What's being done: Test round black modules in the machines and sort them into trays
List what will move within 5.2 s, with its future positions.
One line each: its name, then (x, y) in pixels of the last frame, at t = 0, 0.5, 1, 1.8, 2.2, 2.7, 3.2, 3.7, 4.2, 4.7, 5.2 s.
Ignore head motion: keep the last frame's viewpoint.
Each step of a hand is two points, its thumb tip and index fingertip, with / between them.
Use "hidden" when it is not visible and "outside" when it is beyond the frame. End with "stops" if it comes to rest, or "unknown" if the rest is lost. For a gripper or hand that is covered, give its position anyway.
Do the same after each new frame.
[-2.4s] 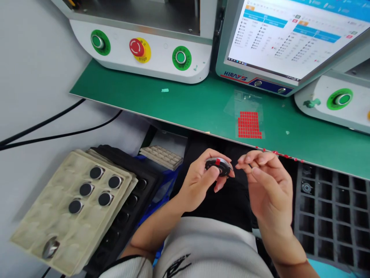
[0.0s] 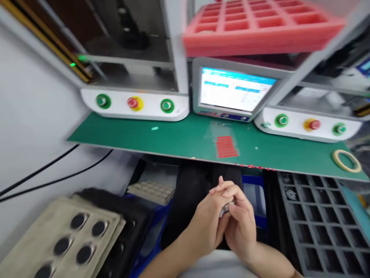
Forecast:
round black module: (224, 210) (267, 195) (226, 165) (198, 143) stops
left hand: (231, 214)/(238, 198) (264, 201)/(275, 186) (231, 160)/(231, 167) (200, 143)/(199, 141) (199, 145)/(197, 139) (174, 181)/(177, 175) (190, 159)/(192, 155) (200, 149)/(203, 143) (206, 153)/(202, 140) (232, 154)/(233, 148) (231, 153)/(233, 148)
right hand: (230, 203)/(225, 202) (276, 193)/(273, 188) (263, 173)/(258, 167) (237, 176)/(236, 174) (240, 183)/(241, 180) (231, 189)/(236, 184) (244, 173)/(248, 173) (258, 162)/(260, 163) (248, 147)/(248, 144) (234, 136)/(231, 136) (234, 136)/(229, 135)

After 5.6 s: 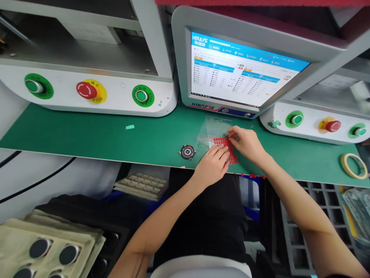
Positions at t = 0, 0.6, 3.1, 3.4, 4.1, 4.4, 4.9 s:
round black module: (39, 248) (39, 248) (44, 243) (37, 247) (173, 259) (182, 257) (192, 242)
small red sticker: hidden (232, 131) hidden hidden (200, 269) (196, 259) (198, 254)
left hand: (228, 161)/(230, 153) (228, 161)/(231, 153) (44, 252)/(43, 234) (40, 256)/(30, 244) outside/(165, 254) (190, 264)/outside (195, 258)/(183, 258)

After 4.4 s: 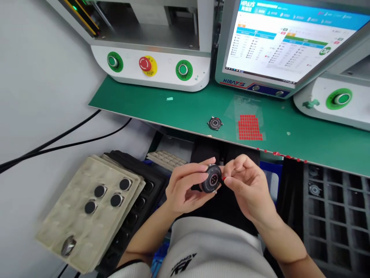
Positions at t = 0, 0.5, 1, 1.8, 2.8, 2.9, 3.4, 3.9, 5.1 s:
round black module: (212, 178) (219, 175) (217, 189) (222, 184) (216, 177) (213, 166) (215, 171) (226, 173) (233, 180)
small red sticker: (224, 178) (225, 176) (222, 190) (225, 190) (216, 177) (209, 160) (219, 167) (230, 175) hidden
left hand: (217, 186)/(210, 176) (220, 187)/(216, 171) (211, 190)/(223, 175) (221, 200)/(221, 168) (211, 186)/(216, 158) (203, 168)/(216, 154) (213, 163)/(218, 169) (231, 173)/(239, 178) (242, 181)/(251, 177)
right hand: (224, 179)/(238, 172) (225, 177)/(239, 171) (222, 191)/(234, 182) (223, 191)/(238, 181) (230, 175)/(235, 170) (244, 166)/(244, 166) (232, 170)/(237, 172) (233, 174)/(225, 159) (248, 170)/(238, 171)

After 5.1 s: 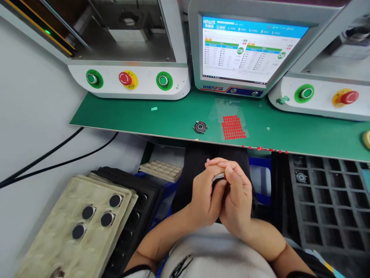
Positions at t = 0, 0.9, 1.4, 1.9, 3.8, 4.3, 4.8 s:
round black module: (200, 127) (200, 127) (200, 127) (198, 129) (216, 122) stops
round black module: (219, 178) (229, 198) (239, 165) (243, 150) (241, 124) stops
round black module: (128, 19) (128, 19) (128, 19) (128, 19) (128, 19) (125, 20) (120, 22)
left hand: (223, 178)/(231, 173) (225, 177)/(230, 194) (210, 140)/(211, 135) (199, 133)/(202, 125) (135, 31)/(135, 38) unknown
right hand: (228, 167)/(218, 169) (220, 212)/(244, 196) (231, 171)/(253, 161) (238, 154)/(256, 146) (368, 42)/(364, 45) unknown

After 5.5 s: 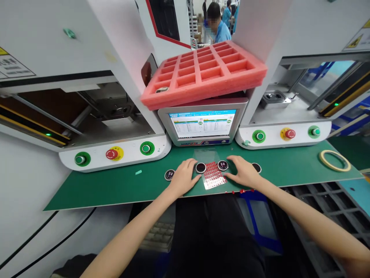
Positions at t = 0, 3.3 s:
round black module: (201, 168) (115, 111)
round black module: (223, 165) (273, 96)
left hand: (198, 174)/(197, 165) (115, 110)/(109, 109)
right hand: (226, 172)/(227, 160) (270, 98)/(268, 103)

